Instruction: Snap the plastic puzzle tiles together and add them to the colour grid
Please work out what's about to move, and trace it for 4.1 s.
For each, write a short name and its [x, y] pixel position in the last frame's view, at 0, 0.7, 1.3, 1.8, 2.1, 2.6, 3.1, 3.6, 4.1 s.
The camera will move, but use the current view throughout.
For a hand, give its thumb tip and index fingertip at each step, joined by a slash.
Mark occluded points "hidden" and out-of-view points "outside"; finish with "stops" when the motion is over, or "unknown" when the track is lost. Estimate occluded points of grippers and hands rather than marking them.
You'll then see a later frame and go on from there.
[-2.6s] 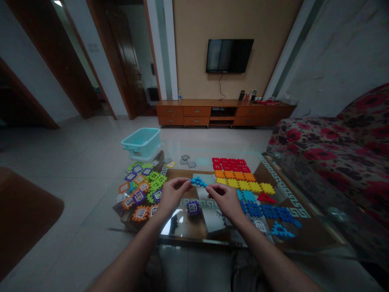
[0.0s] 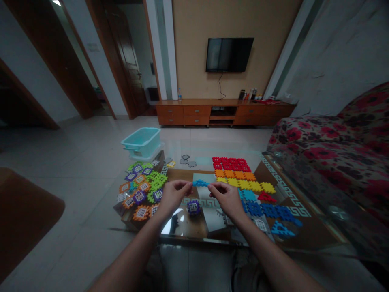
light blue puzzle tile piece: [201, 183] [199, 186] [202, 191] stops
left hand: [194, 183]/[193, 187] [193, 186]/[194, 187] [198, 195]/[201, 195] stops
right hand: [208, 185]/[208, 188] [209, 189]/[209, 187] [206, 198]/[204, 197] stops

